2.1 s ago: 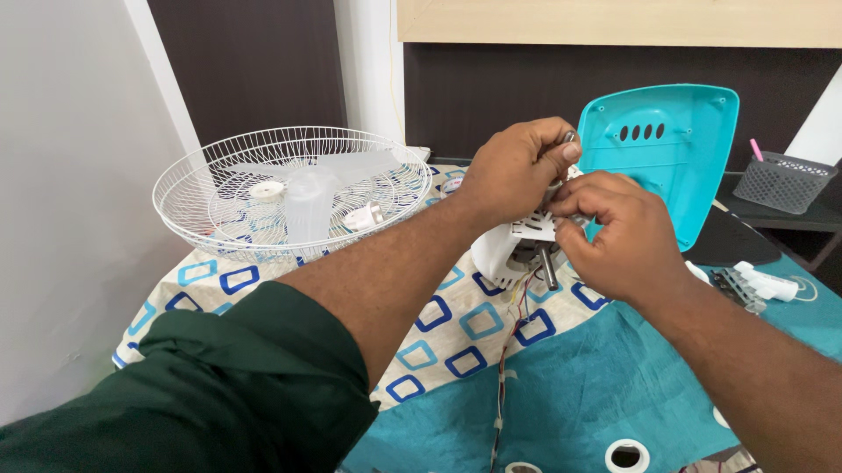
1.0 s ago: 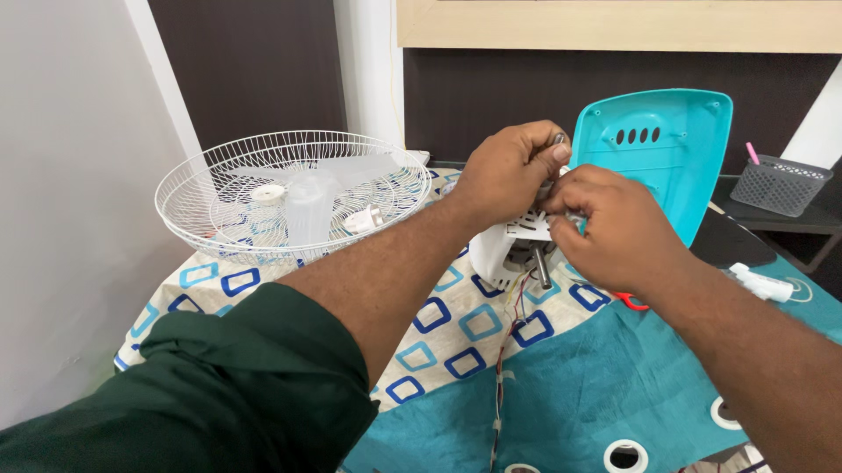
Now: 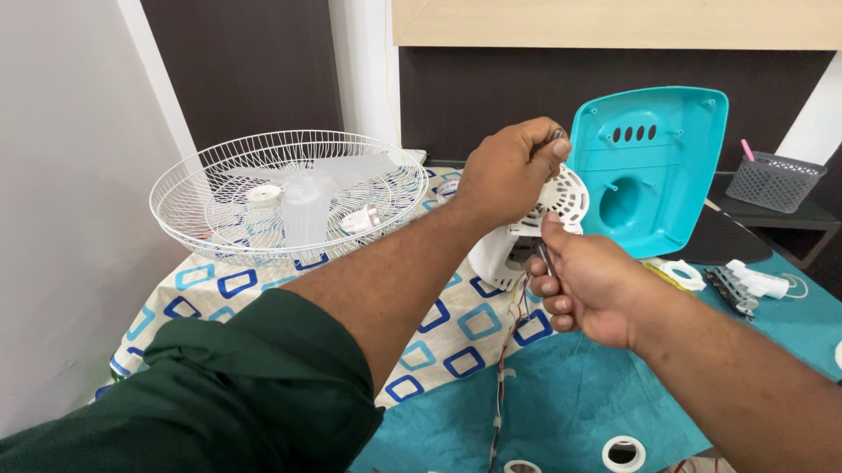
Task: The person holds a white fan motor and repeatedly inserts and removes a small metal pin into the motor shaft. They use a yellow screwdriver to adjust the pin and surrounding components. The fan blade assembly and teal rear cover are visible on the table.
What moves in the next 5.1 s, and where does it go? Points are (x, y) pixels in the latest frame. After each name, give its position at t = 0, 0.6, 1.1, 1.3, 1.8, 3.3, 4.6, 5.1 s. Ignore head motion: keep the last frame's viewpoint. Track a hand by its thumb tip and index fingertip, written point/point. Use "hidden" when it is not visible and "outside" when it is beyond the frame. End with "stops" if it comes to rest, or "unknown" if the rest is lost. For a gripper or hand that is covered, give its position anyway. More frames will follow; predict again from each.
yellow screwdriver: (671, 281) (671, 281) (671, 281) (671, 281) (671, 281) (671, 281) (688, 201) (598, 127)
left hand: (566, 142)/(560, 156) (568, 145)/(564, 156) (562, 169)/(554, 162) (565, 168)/(555, 158) (553, 171)/(563, 163) (560, 166)/(561, 162) stops
right hand: (548, 213)/(540, 270) (549, 214)/(550, 268) (549, 211)/(550, 268) (549, 213)/(548, 270) (555, 212)/(553, 267) (524, 245)/(547, 204) (685, 222)/(695, 189) (593, 137)/(641, 60)

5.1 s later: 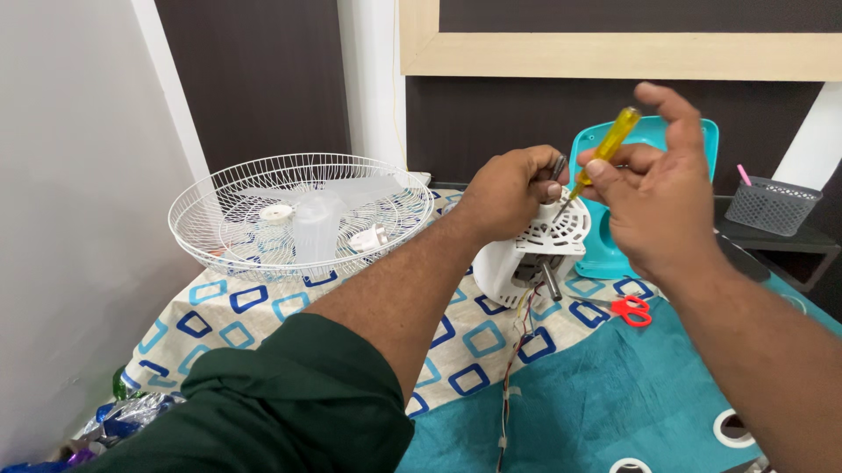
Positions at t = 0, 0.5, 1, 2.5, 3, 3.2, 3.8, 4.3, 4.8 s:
yellow screwdriver: (599, 158) (577, 157) (582, 156) (568, 160) (571, 157) (557, 166) (571, 160) (565, 162) (559, 165)
right hand: (593, 165)/(637, 95) (564, 172)/(599, 113) (571, 167)/(610, 110) (556, 142)/(584, 113) (565, 141)/(591, 112) (558, 152)/(571, 123) (566, 143)/(591, 121) (574, 146)/(588, 119) (567, 143)/(567, 115)

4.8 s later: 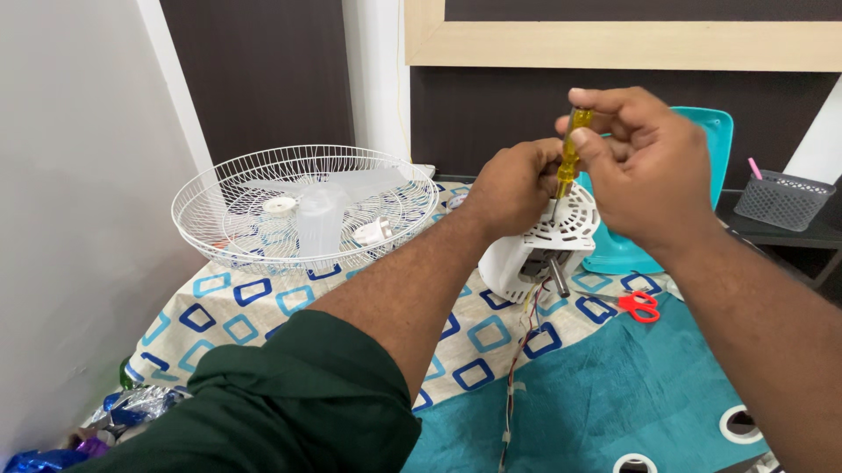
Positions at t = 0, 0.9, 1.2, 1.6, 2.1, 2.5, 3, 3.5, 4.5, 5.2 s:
yellow screwdriver: (570, 158) (575, 151) (588, 151) (571, 151) (581, 152) (688, 157) (674, 290) (666, 289) (686, 312) (686, 312)
left hand: (561, 183)/(572, 172) (557, 184)/(572, 159) (562, 182)/(564, 173) (552, 182)/(566, 165) (560, 183)/(561, 170) (562, 182)/(558, 179) (559, 177)/(557, 171) (559, 176)/(558, 172) (569, 184)/(570, 180) (552, 181)/(557, 183)
right hand: (578, 136)/(578, 106) (580, 152)/(598, 114) (575, 139)/(621, 106) (574, 158)/(577, 107) (568, 144)/(608, 105) (682, 143)/(727, 103) (665, 300)/(674, 281) (653, 293)/(649, 289) (563, 266)/(552, 269) (603, 230)/(603, 228)

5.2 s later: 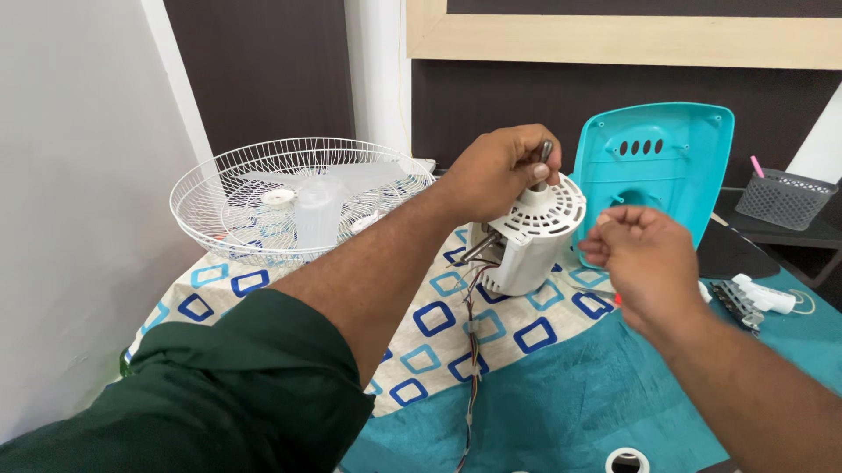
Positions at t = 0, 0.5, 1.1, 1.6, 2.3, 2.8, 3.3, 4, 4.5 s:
right hand: (598, 220)/(599, 218) (573, 205)/(567, 205) (564, 212)/(569, 210) (561, 217)/(570, 214) (602, 192)/(594, 174) (560, 203)/(560, 199) stops

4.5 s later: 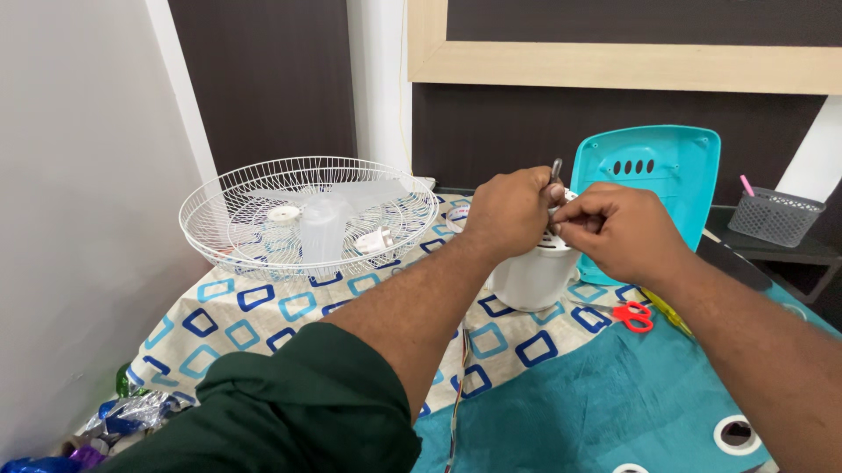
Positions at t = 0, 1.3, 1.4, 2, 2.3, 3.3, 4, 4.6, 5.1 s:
right hand: (560, 229)/(557, 219) (564, 228)/(557, 217) (565, 227)/(556, 218) (548, 263)/(560, 231) (539, 271)/(559, 232) (535, 268)/(551, 213) (538, 270)/(557, 231) (555, 231)/(559, 223) (556, 223)/(556, 221)

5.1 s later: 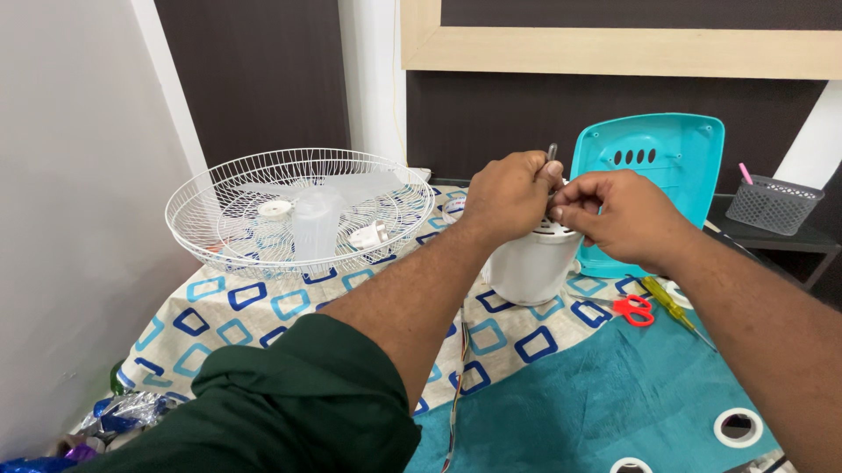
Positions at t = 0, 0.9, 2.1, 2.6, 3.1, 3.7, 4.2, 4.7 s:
yellow screwdriver: (672, 307) (672, 307) (660, 298) (630, 159) (593, 146) (572, 151) (557, 152) (558, 150)
right hand: (554, 215)/(554, 213) (552, 219)/(559, 218) (664, 312)/(679, 295) (620, 166)/(638, 138) (577, 158)/(620, 94) (567, 132)/(579, 99) (559, 121)/(561, 102) (561, 123)/(554, 98)

